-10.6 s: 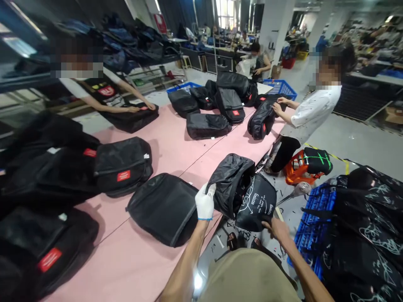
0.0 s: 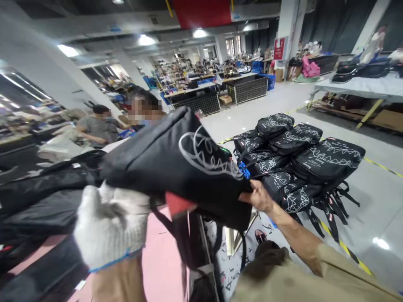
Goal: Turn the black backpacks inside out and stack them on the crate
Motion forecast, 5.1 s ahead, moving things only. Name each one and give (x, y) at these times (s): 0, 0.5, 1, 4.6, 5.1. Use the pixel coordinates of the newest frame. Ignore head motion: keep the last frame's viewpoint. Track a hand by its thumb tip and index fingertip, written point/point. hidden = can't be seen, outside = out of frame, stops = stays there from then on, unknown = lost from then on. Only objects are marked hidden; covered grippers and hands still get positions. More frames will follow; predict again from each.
black backpack with white print: (183, 168) (268, 118) (249, 140) hidden hidden
black backpack with white print: (44, 277) (44, 277) (44, 277) outside outside
right hand: (234, 198)/(237, 195) (255, 113)/(263, 121) (247, 156)/(253, 157) outside outside

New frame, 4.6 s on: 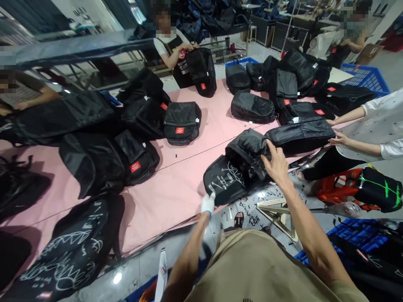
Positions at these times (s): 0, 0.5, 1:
black backpack with white print: (239, 165) (235, 179) (273, 202)
left hand: (216, 187)/(219, 192) (226, 195)/(236, 182) (265, 224)/(262, 219)
right hand: (264, 155)/(268, 141) (243, 174)/(236, 156) (304, 200)/(302, 199)

